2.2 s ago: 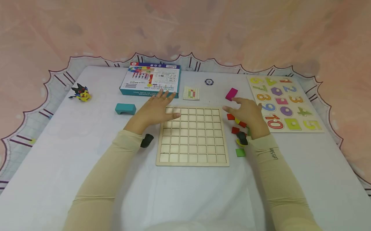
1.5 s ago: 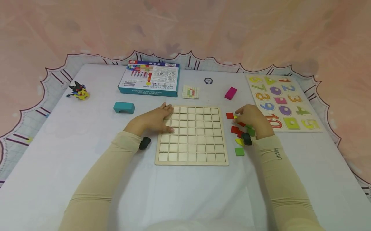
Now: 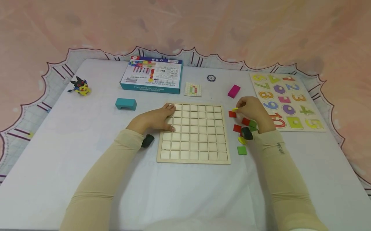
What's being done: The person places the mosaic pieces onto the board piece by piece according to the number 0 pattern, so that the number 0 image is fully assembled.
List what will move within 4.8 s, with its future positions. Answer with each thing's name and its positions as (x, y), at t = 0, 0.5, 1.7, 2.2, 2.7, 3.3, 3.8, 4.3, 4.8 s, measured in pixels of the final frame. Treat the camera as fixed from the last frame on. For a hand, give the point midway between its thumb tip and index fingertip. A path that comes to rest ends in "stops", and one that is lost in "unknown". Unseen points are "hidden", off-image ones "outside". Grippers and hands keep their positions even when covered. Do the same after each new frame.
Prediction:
yellow quarter-circle tile: (235, 110) (211, 107) (187, 115) stops
right hand: (233, 110) (209, 105) (183, 113) (183, 113) (188, 110) (217, 107) (243, 111) (245, 115) (246, 113)

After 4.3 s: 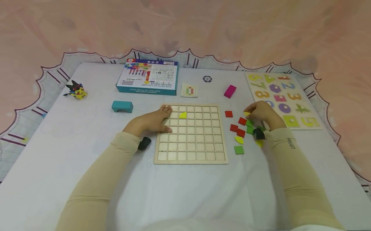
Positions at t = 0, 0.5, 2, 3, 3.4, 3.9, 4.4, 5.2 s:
yellow quarter-circle tile: (247, 114) (247, 113) (198, 114) stops
right hand: (241, 115) (242, 113) (194, 112) (196, 111) (209, 110) (227, 112) stops

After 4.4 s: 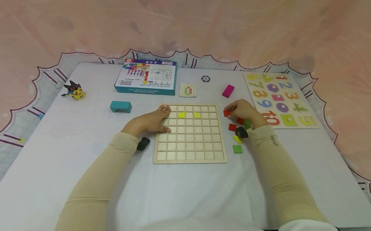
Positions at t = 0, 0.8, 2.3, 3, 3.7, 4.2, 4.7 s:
red square tile: (227, 113) (226, 114) (189, 115) stops
right hand: (222, 113) (223, 112) (186, 113) (186, 113) (190, 109) (214, 107) (235, 114)

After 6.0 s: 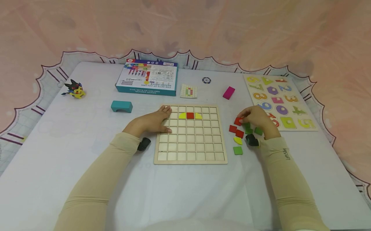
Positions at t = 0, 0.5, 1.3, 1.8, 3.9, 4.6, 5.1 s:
red square tile: (238, 121) (229, 118) (200, 121) stops
red square tile: (233, 129) (233, 129) hidden hidden (232, 128) (232, 129) (225, 125)
right hand: (235, 119) (225, 117) (196, 119) (194, 121) (227, 128) (227, 128) (222, 123)

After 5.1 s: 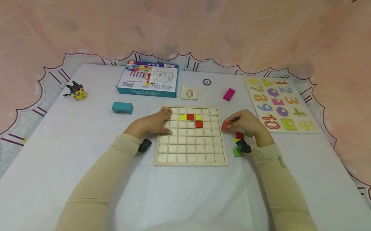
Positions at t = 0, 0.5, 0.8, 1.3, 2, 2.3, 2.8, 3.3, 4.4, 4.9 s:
red square tile: (225, 126) (208, 127) (200, 131) stops
red square tile: (239, 135) (239, 135) (239, 135) (239, 135) (239, 135) (239, 135) (239, 135) (240, 135) (234, 131) (211, 134)
right hand: (222, 124) (205, 125) (197, 128) (195, 129) (200, 129) (217, 126) (233, 129) (234, 135) (229, 128) (207, 131)

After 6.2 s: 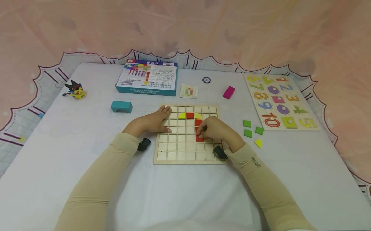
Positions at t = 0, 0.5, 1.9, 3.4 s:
yellow quarter-circle tile: (259, 143) hidden (258, 144) (222, 140)
right hand: (195, 136) (207, 134) (252, 144) (219, 137)

